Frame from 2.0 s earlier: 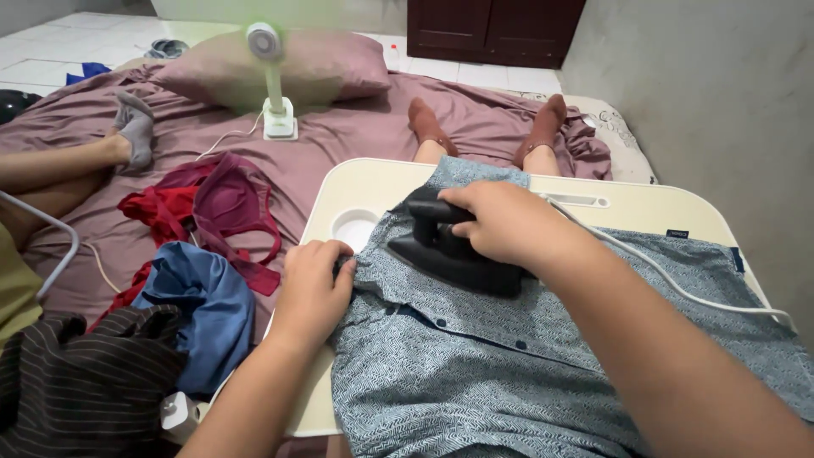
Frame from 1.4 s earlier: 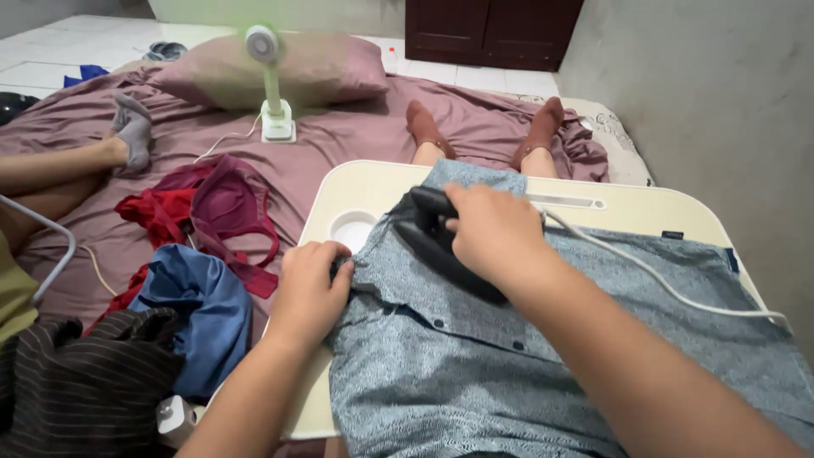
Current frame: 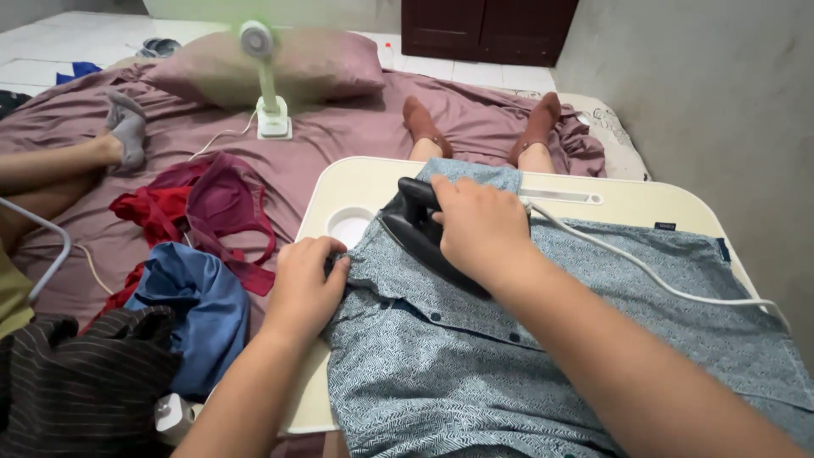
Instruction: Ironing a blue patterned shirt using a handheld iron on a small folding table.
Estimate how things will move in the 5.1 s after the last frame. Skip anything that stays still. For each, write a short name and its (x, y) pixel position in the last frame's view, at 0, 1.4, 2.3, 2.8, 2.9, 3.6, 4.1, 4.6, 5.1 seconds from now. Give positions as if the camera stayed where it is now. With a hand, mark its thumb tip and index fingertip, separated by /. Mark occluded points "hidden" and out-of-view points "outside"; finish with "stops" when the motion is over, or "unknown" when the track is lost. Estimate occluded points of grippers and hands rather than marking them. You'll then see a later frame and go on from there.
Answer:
black handheld iron: (432, 239) (477, 254) (486, 254) (460, 237) (454, 243) (514, 251) (476, 236) (477, 242) (428, 235)
right hand: (437, 214)/(436, 182) (479, 231)/(476, 193) (490, 234)/(485, 203) (467, 212)/(461, 179) (460, 216)/(447, 184) (513, 229)/(502, 190) (481, 208)/(467, 182) (486, 220)/(471, 186) (426, 213)/(413, 183)

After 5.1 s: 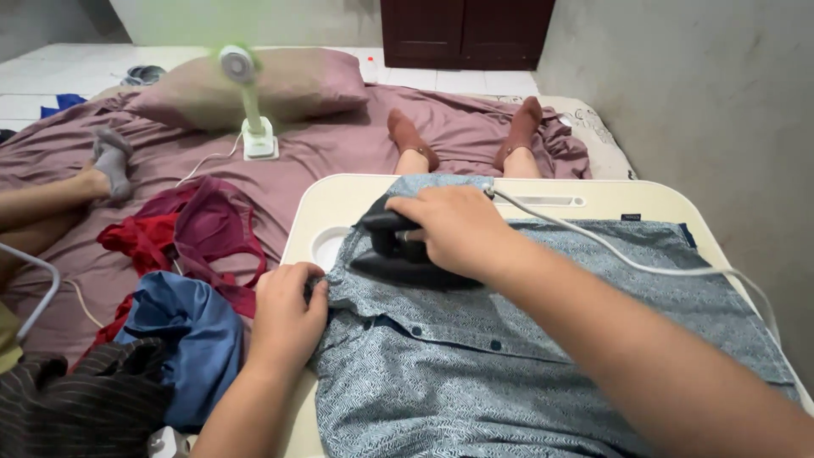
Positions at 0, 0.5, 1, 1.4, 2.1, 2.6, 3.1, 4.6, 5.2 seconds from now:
black handheld iron: (413, 252) (476, 317) (578, 244) (619, 278) (576, 295) (511, 263) (541, 251) (710, 209) (726, 202)
blue patterned shirt: (490, 337) (482, 350) (509, 333) (518, 346) (492, 330) (487, 334) (476, 321) (491, 323) (480, 317)
left hand: (325, 284)/(319, 274) (321, 286)/(317, 275) (384, 311)/(389, 279) (409, 290)/(389, 290) (392, 279)/(387, 234) (387, 277)/(380, 244) (374, 275)/(366, 237) (381, 307)/(371, 250) (336, 288)/(301, 248)
right hand: (410, 231)/(396, 202) (487, 303)/(461, 260) (584, 230)/(576, 196) (619, 267)/(589, 219) (595, 275)/(566, 232) (512, 248)/(491, 215) (551, 232)/(536, 197) (737, 191)/(750, 151) (743, 221)/(785, 207)

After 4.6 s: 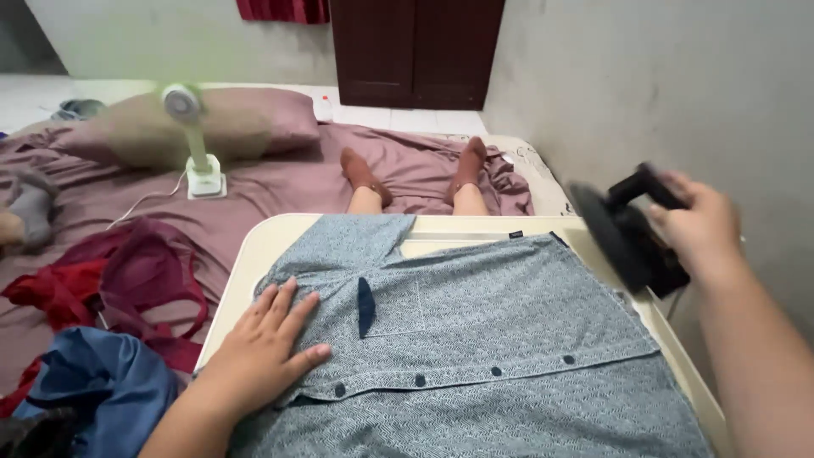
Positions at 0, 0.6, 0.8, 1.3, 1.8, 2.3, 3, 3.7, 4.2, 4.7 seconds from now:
black handheld iron: (628, 233) (640, 227) (644, 232) (649, 222) stops
blue patterned shirt: (439, 356) (427, 351) (429, 356) (426, 353) (420, 385) (421, 415) (412, 391) (389, 415) (220, 364) (202, 321)
left hand: (324, 350)/(313, 290) (275, 333)/(237, 292) (269, 338)/(229, 307) (261, 351)/(222, 325) (247, 369)/(204, 357) (218, 452)/(197, 446) outside (119, 457)/(120, 453) unknown
right hand: (648, 216)/(656, 180) (657, 243)/(688, 229) (655, 255)/(678, 241) (609, 336)/(607, 297) (624, 430)/(615, 399) (598, 451)/(600, 439) (452, 280)/(419, 262) (523, 318)/(521, 271) (522, 339)/(512, 324) (590, 287)/(584, 290)

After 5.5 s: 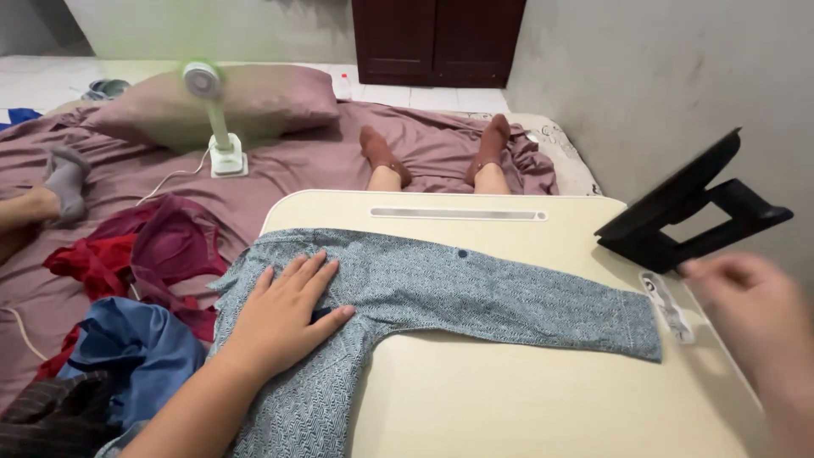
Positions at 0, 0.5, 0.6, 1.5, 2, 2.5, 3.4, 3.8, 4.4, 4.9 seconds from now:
black handheld iron: (687, 207) (654, 208) (631, 220) (412, 292) (412, 292) (416, 292) (432, 299) (446, 299) (480, 316) (510, 323)
blue patterned shirt: (350, 318) (336, 334) (340, 337) (329, 345) stops
left hand: (348, 312)/(330, 258) (330, 258)/(325, 233) (325, 248)/(321, 227) (323, 239)/(321, 232) stops
right hand: (681, 283)/(678, 282) (689, 194)/(691, 206) (662, 188)/(662, 188) (375, 255)/(417, 250) (374, 259)/(416, 252) (380, 255)/(423, 250) (404, 269)/(443, 259) (424, 268)/(460, 258) (466, 292)/(497, 276) (500, 296)/(531, 282)

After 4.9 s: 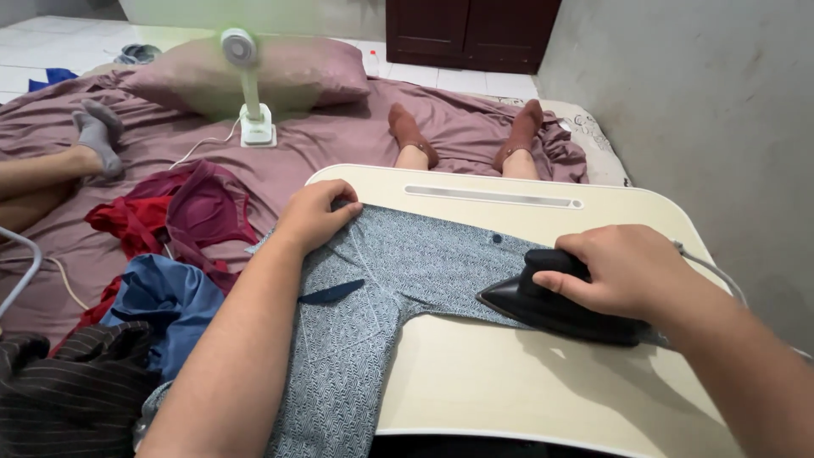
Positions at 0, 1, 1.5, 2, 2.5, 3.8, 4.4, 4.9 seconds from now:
black handheld iron: (560, 302) (414, 247) (411, 258) (453, 263) (494, 269) (636, 295) (711, 323) (480, 273)
left hand: (359, 210)/(353, 202) (322, 174)/(334, 167) (334, 186)/(338, 175) (343, 194)/(343, 183) (359, 218)/(353, 204) (359, 214)/(355, 202) (357, 215)/(353, 203) (329, 182)/(341, 188)
right hand: (540, 278)/(572, 267) (387, 208)/(406, 215) (392, 222)/(402, 221) (441, 231)/(429, 216) (486, 243)/(465, 222) (653, 254)/(634, 231) (731, 272)/(719, 255) (491, 241)/(481, 221)

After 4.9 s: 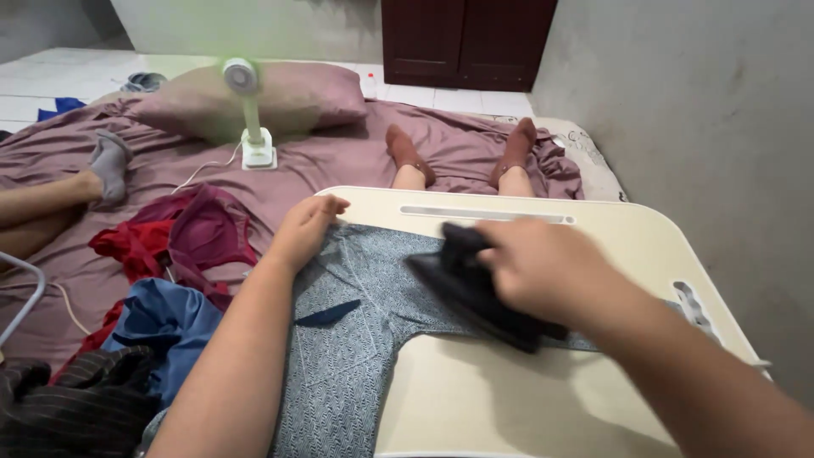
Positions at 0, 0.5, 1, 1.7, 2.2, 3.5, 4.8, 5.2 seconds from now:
black handheld iron: (481, 290) (410, 275) (419, 271) (502, 314) (571, 304) (727, 234) (721, 216) (721, 216)
blue patterned shirt: (356, 328) (356, 329) (358, 330) (363, 330) (365, 328) (363, 322) (382, 306) (443, 279)
left hand: (333, 203)/(345, 208) (336, 199)/(348, 212) (349, 218)/(350, 216) (366, 233)/(355, 221) (364, 233)/(353, 220) (360, 229)/(352, 216) (415, 222)/(409, 197) (532, 84)/(530, 59)
right hand: (490, 258)/(480, 239) (412, 239)/(421, 228) (407, 240)/(430, 230) (487, 265)/(504, 273) (562, 249)/(577, 261) (788, 260)/(775, 253) (610, 349)/(590, 329) (483, 402)/(464, 319)

